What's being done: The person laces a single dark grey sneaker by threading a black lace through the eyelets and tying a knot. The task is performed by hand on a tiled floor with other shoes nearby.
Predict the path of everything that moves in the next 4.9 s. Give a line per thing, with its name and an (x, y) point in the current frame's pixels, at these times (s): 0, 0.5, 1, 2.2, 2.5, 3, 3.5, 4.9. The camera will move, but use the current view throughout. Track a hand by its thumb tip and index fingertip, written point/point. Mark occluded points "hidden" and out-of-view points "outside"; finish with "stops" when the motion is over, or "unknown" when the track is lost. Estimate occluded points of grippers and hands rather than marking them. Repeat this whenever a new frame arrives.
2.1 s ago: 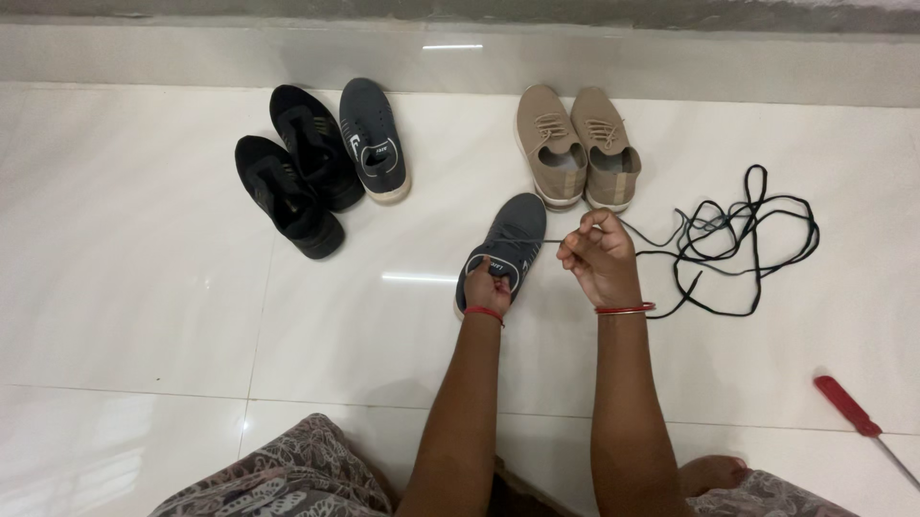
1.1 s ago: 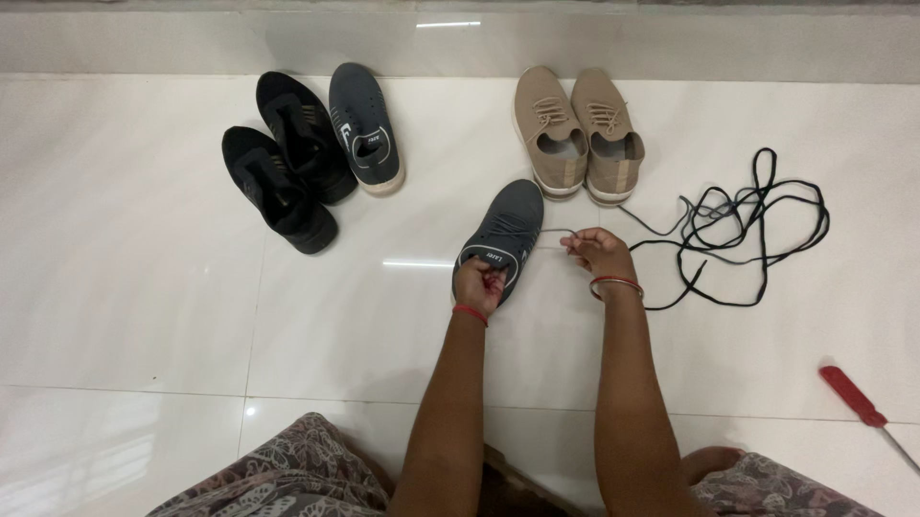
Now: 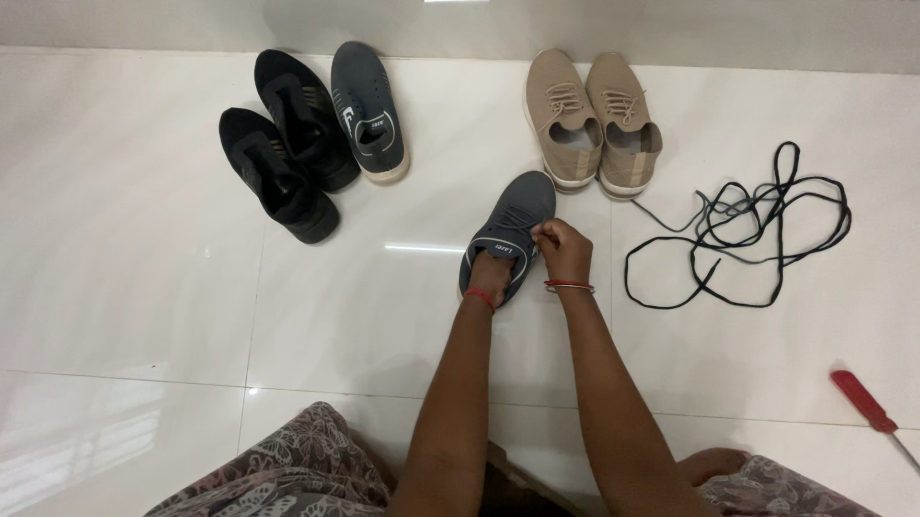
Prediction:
dark grey sneaker: (509, 233) (513, 233) (518, 223) (517, 225) (517, 221) (523, 229) (543, 242) (542, 245)
left hand: (513, 254)/(516, 254) (516, 253)/(517, 251) (518, 255)/(515, 259) (495, 239)/(499, 240) (511, 230)/(517, 237) (502, 243)/(496, 246) (531, 267)/(533, 238) (537, 272)/(527, 238)
right hand: (536, 236)/(536, 230) (523, 275)/(548, 223) (528, 250)/(550, 225) (521, 254)/(518, 249) (524, 248)/(520, 239) (519, 259)/(515, 258) (534, 254)/(531, 250) (541, 253)/(537, 247)

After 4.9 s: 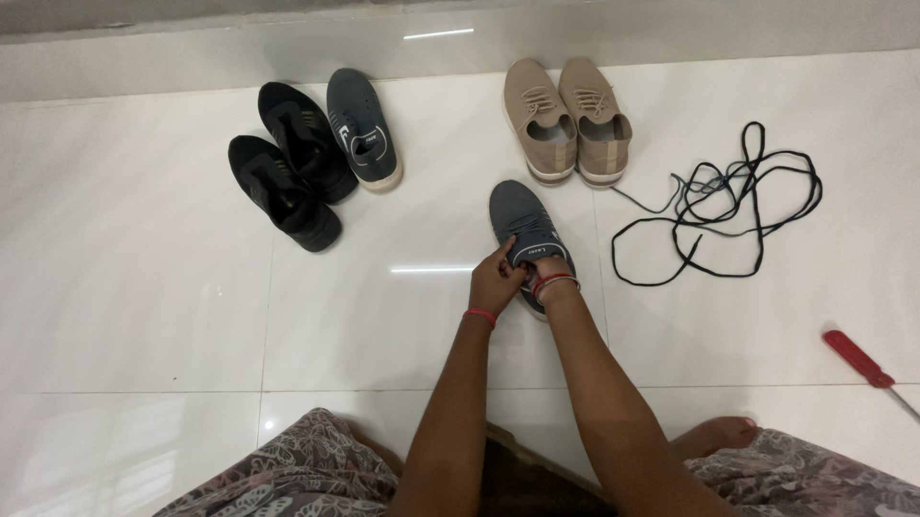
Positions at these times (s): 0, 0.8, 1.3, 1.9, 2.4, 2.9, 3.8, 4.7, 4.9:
dark grey sneaker: (530, 244) (524, 245) (531, 244) (519, 236) (513, 233) (509, 233) (498, 243) (512, 240) (510, 241)
dark grey shoelace: (522, 233) (515, 222) (538, 211) (520, 218) (517, 221) (512, 223) (495, 233) stops
left hand: (525, 269)/(513, 237) (511, 196)/(510, 196) (525, 213)/(531, 210) (536, 266)/(533, 255) (518, 247)/(521, 247) (521, 250)/(518, 241) (493, 239)/(495, 246) (499, 266)/(492, 239) (487, 248)/(489, 241)
right hand: (532, 254)/(528, 248) (538, 220)/(535, 208) (562, 194)/(559, 189) (540, 227)/(539, 220) (531, 226)/(534, 221) (532, 252)/(540, 233) (505, 243)/(499, 235) (506, 256)/(511, 261) (503, 257)/(509, 262)

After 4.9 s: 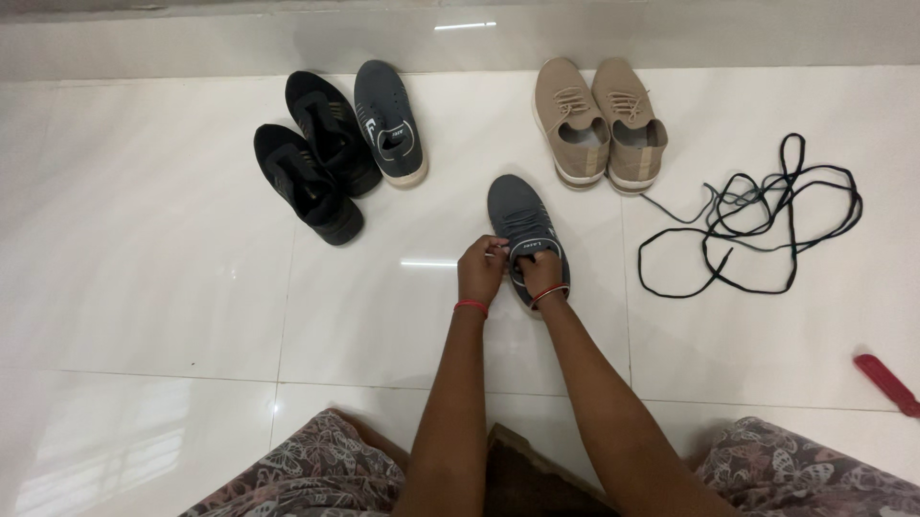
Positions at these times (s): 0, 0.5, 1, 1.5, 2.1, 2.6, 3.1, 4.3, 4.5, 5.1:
dark grey sneaker: (526, 241) (526, 241) (522, 241) (526, 249) (526, 247) (525, 251) (529, 252) (526, 281) stops
dark grey shoelace: (517, 230) (519, 224) (515, 225) (542, 236) (532, 240) (525, 240) (529, 240) (520, 255) stops
left hand: (503, 248)/(506, 241) (493, 223)/(493, 227) (501, 228)/(505, 231) (536, 237)/(538, 242) (537, 242)/(535, 240) (543, 255)/(540, 252) (537, 232)/(539, 227) (521, 220)/(519, 227) (530, 225)/(526, 235) (520, 264)/(518, 257)
right hand: (518, 257)/(524, 262) (563, 241)/(557, 238) (551, 256)/(556, 255) (566, 233)/(571, 231) (554, 261)/(547, 256) (545, 253)/(540, 251) (547, 250)/(545, 245) (520, 257)/(515, 255) (516, 267)/(511, 269) (530, 243)/(524, 246)

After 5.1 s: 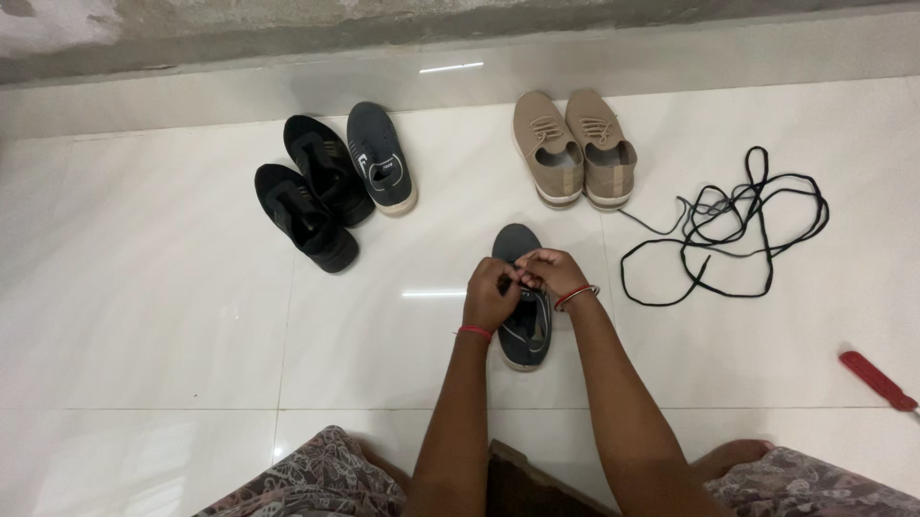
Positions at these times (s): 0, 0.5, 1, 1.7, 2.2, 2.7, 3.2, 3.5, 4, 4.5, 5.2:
dark grey shoelace: (517, 274) (518, 266) (520, 267) (527, 271) (525, 268) (525, 266) (523, 266) (526, 268) (525, 266) (526, 268) (538, 267)
left hand: (516, 280)/(513, 273) (524, 269)/(514, 261) (518, 265)/(510, 266) (525, 279)/(523, 269) (517, 265)/(520, 261) (517, 267)/(518, 262) (514, 268)/(510, 264) (521, 271)/(519, 267) (517, 279)/(512, 252) (522, 280)/(523, 258) (515, 262)/(520, 267)
right hand: (525, 261)/(519, 264) (533, 249)/(525, 249) (535, 270)/(528, 266) (534, 269)/(534, 268) (530, 270)/(531, 265) (532, 261)/(530, 256) (532, 257)/(531, 259) (537, 257)/(535, 258) (538, 256)/(536, 258) (537, 257)/(533, 259) (556, 268)/(553, 270)

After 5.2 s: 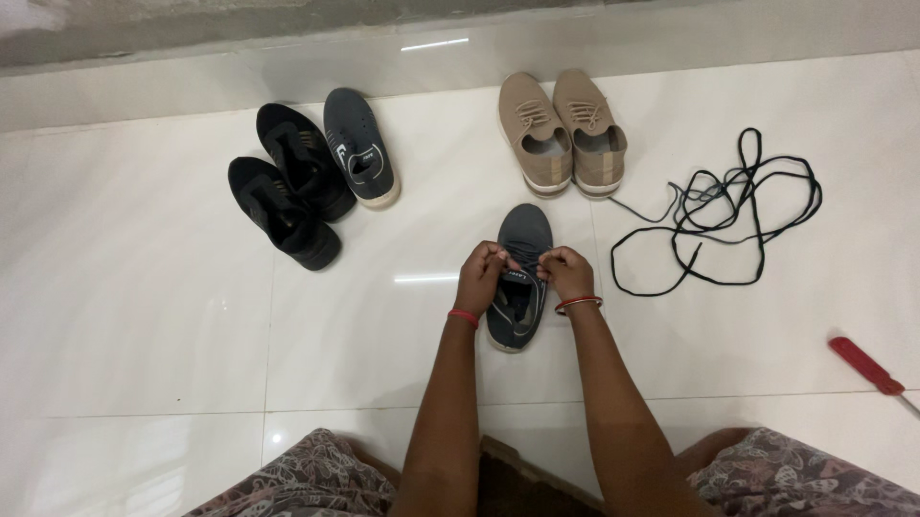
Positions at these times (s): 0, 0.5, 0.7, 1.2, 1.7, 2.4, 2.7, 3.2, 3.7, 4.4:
dark grey shoelace: (526, 258) (520, 258) (516, 256) (522, 258) (522, 259) (512, 263) (511, 258) (512, 256) (511, 257) (505, 260)
left hand: (503, 254)/(507, 259) (514, 258)/(516, 255) (522, 269)/(518, 264) (516, 262)/(517, 260) (511, 262)/(507, 262) (509, 267)/(495, 258) (509, 267)/(501, 247) (510, 256)/(509, 243) (506, 258)/(505, 253) (498, 265)/(493, 247)
right hand: (545, 258)/(543, 260) (529, 255)/(532, 254) (516, 253)/(519, 249) (526, 258)/(526, 258) (534, 252)/(534, 254) (519, 275)/(523, 271) (513, 262)/(513, 257) (517, 258)/(517, 256) (516, 260)/(511, 256) (510, 269)/(511, 269)

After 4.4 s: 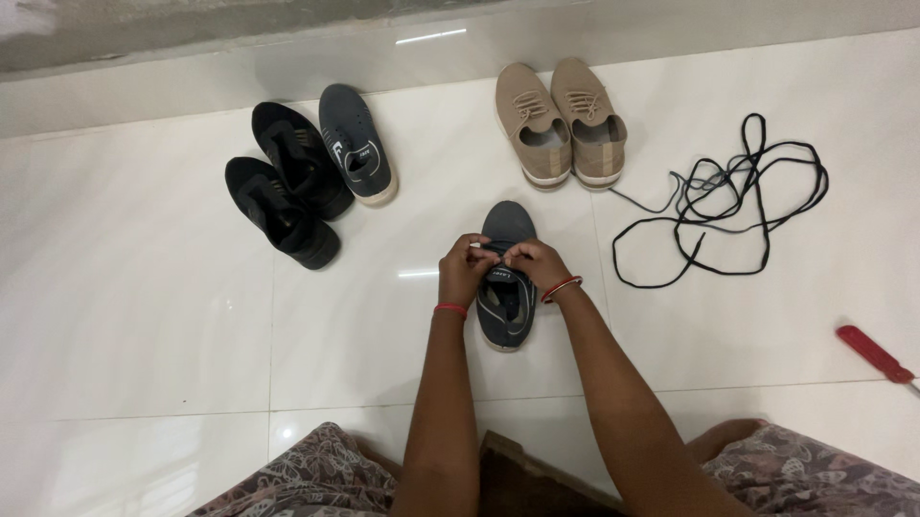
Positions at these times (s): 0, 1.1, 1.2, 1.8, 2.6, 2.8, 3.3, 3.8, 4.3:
dark grey sneaker: (506, 276) (506, 276) (504, 284) (476, 202) (469, 160) (458, 148) (468, 136) stops
dark grey sneaker: (356, 144) (356, 144) (356, 144) (356, 144) (415, 227) (452, 250) (484, 240) (499, 262) (499, 262)
dark grey shoelace: (499, 253) (498, 261) (505, 262) (454, 122) stops
dark grey shoelace: (686, 187) (686, 187) (686, 187) (686, 187) (686, 187) (686, 187) (695, 186) (637, 207) (525, 248)
left hand: (493, 258)/(487, 240) (487, 271)/(486, 262) (494, 279)/(473, 261) (460, 231)/(437, 211) (445, 267)/(437, 258) (478, 295)/(475, 284) (513, 284)/(508, 279) (520, 208)/(524, 219) (446, 208)/(422, 199)
right hand: (507, 261)/(507, 261) (512, 262)/(513, 260) (515, 264)/(517, 257) (489, 251)/(499, 218) (464, 221)/(469, 209) (471, 201)/(473, 179) (630, 214)/(646, 197) (538, 207)/(543, 209) (535, 251)/(537, 250)

